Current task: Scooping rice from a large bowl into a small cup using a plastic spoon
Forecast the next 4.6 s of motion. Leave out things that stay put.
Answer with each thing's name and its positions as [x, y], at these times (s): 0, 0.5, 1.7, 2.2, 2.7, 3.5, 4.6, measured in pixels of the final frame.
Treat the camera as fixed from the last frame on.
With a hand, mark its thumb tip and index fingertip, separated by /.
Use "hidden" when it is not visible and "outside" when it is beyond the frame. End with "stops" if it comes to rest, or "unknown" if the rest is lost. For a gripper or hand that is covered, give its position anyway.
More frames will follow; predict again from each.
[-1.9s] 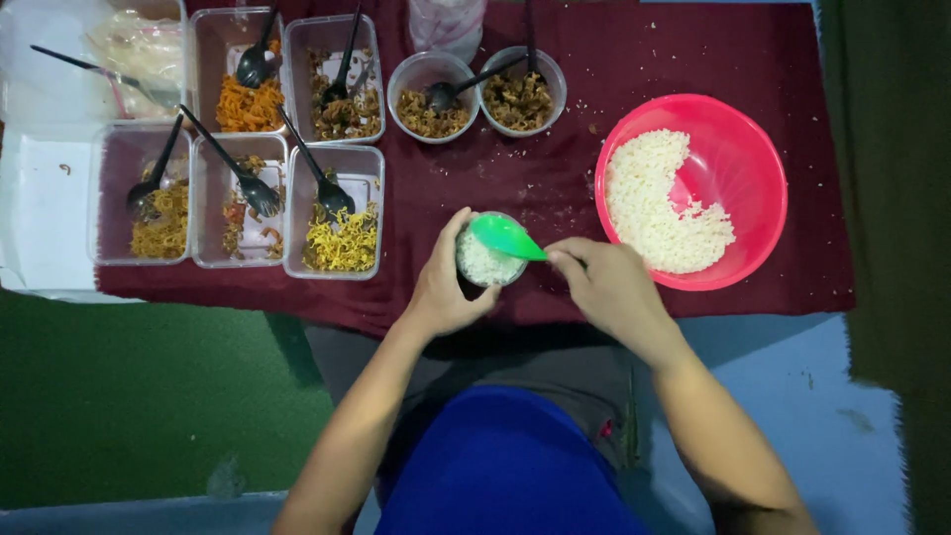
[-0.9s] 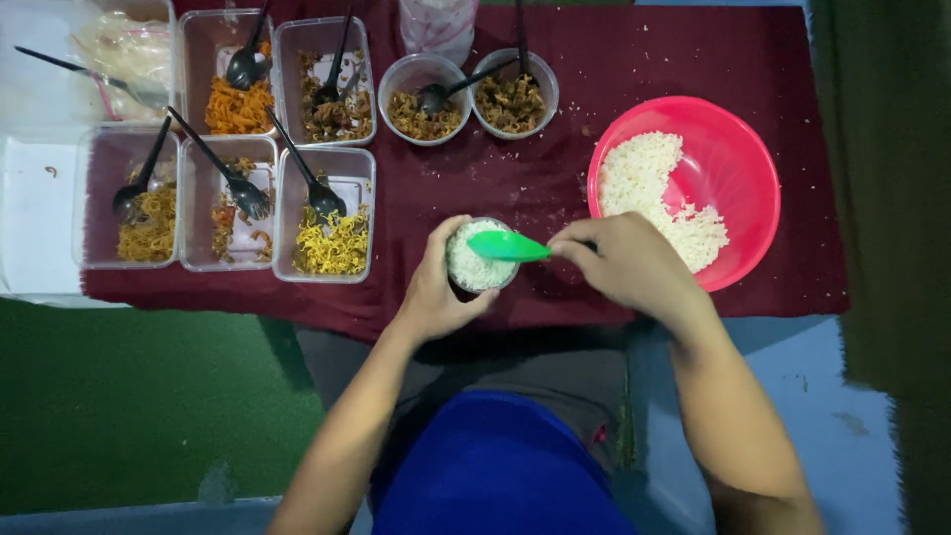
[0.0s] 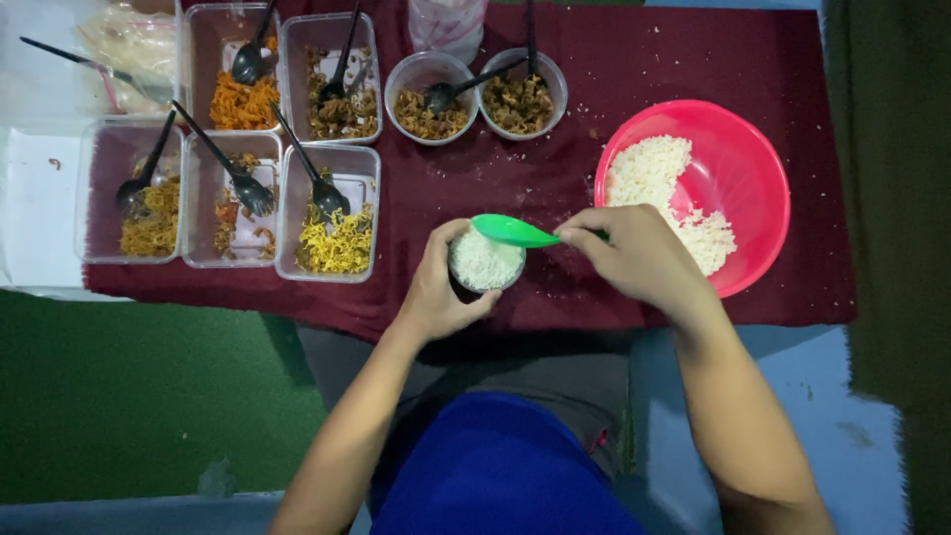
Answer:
green plastic spoon: [525, 233] [529, 240] [547, 253] [503, 252] [508, 259] [526, 274] [525, 268]
left hand: [496, 293]/[465, 225] [498, 289]/[458, 217] [500, 291]/[451, 215] [500, 292]/[449, 213] [501, 294]/[451, 214] [509, 302]/[467, 220] [470, 390]/[475, 371]
right hand: [562, 238]/[553, 242] [566, 244]/[557, 245] [566, 285]/[559, 293] [521, 289]/[536, 294] [523, 294]/[539, 300] [539, 318]/[535, 307] [542, 310]/[546, 282]

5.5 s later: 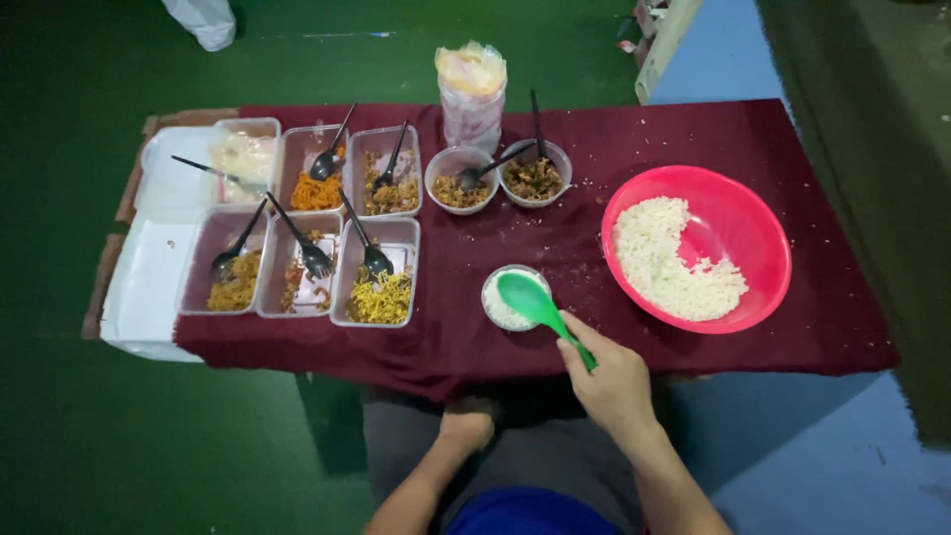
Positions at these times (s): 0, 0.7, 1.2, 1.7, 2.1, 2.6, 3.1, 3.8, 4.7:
green plastic spoon: [539, 308] [565, 296] [536, 306] [535, 305] [534, 306] [538, 305] [538, 303] [539, 300] [546, 301]
left hand: [487, 424]/[488, 426] [513, 336]/[488, 258] [526, 334]/[500, 263] [525, 328]/[492, 259] [525, 327]/[495, 261] stops
right hand: [564, 346]/[563, 314] [600, 327]/[590, 308] [569, 334]/[554, 323] [567, 340]/[551, 326] [569, 338]/[554, 325] [571, 335]/[555, 324] [571, 336]/[558, 323] stops

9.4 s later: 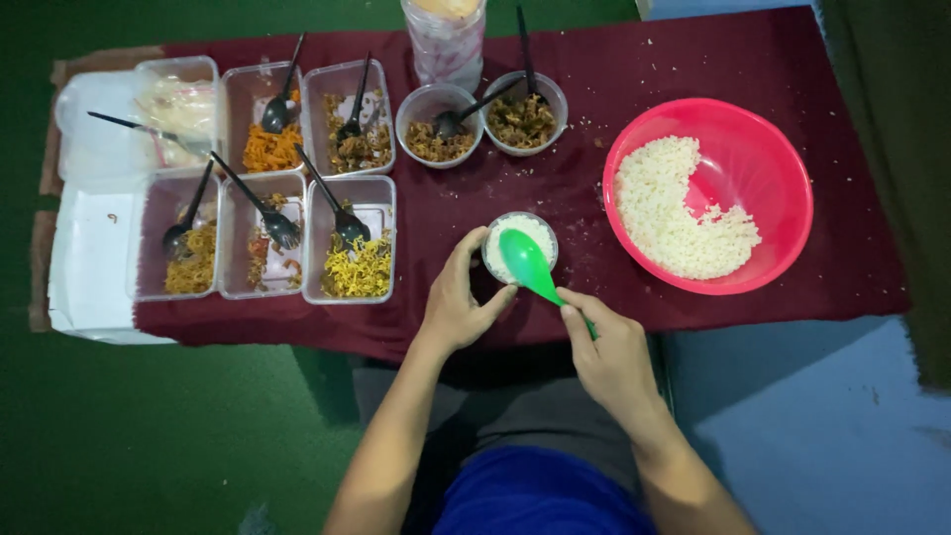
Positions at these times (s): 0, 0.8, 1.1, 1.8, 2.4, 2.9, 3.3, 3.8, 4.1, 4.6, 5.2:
green plastic spoon: [535, 273] [531, 276] [529, 277] [531, 284] [535, 277] [530, 278] [524, 292] stops
right hand: [571, 304]/[557, 288] [564, 313]/[548, 297] [565, 312]/[548, 295] [567, 319]/[549, 306] [569, 317]/[552, 302] [564, 320]/[547, 305] stops

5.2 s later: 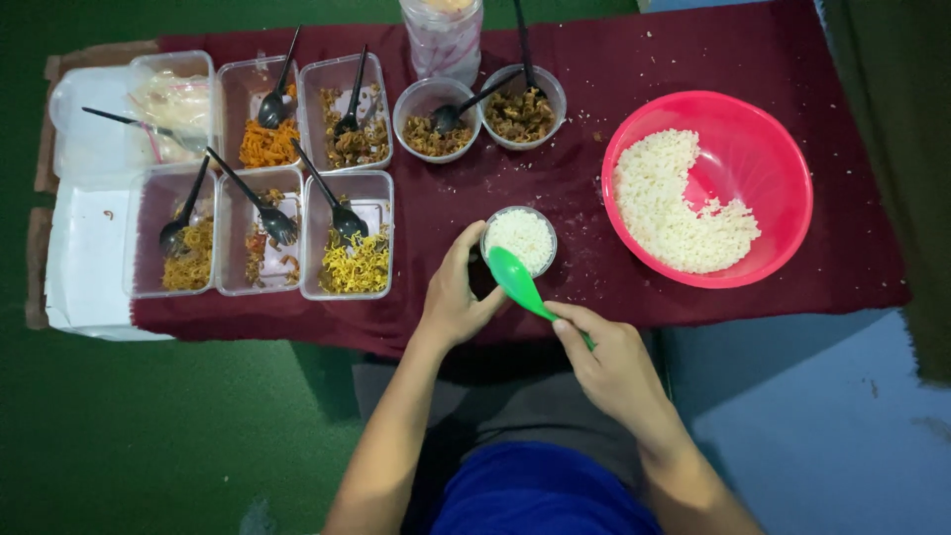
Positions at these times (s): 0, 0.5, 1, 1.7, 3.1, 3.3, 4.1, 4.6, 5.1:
green plastic spoon: [525, 290] [520, 298] [517, 292] [525, 291] [552, 275] [558, 264] [573, 271] [553, 275] [551, 273]
left hand: [511, 282]/[480, 221] [511, 287]/[481, 222] [511, 283]/[481, 222] [512, 283]/[484, 226] [531, 282]/[495, 205] [534, 286]/[492, 206] [533, 296]/[494, 207] [529, 295]/[500, 212] [530, 297]/[500, 217]
right hand: [564, 323]/[545, 306] [559, 327]/[541, 311] [556, 323]/[539, 303] [564, 322]/[549, 305] [586, 304]/[571, 288] [590, 300]/[575, 283] [605, 308]/[588, 288] [578, 320]/[563, 296] [581, 316]/[566, 293]

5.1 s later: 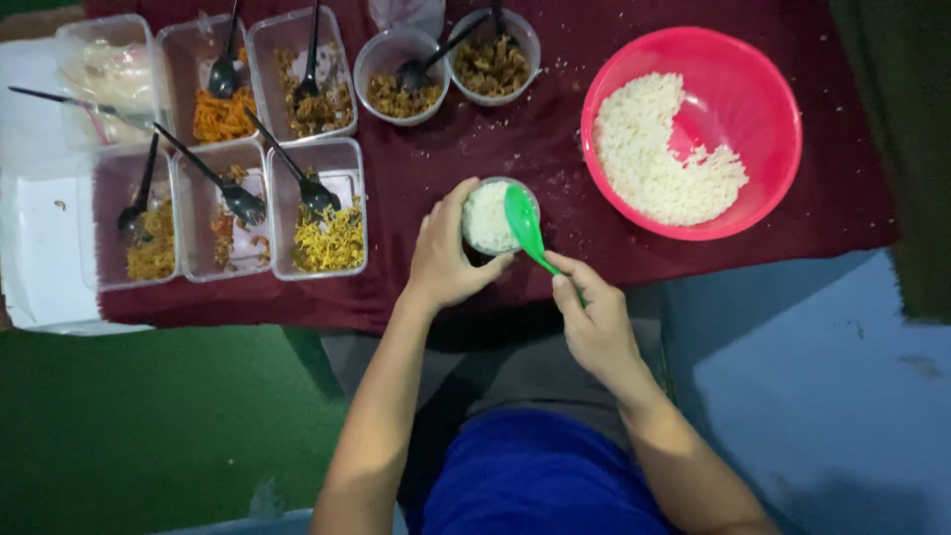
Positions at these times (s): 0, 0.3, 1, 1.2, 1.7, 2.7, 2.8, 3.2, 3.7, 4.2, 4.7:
green plastic spoon: [530, 235] [531, 235] [537, 227] [532, 229] [526, 236] [531, 230] [526, 232] [519, 240] [509, 247] [513, 241] [522, 237]

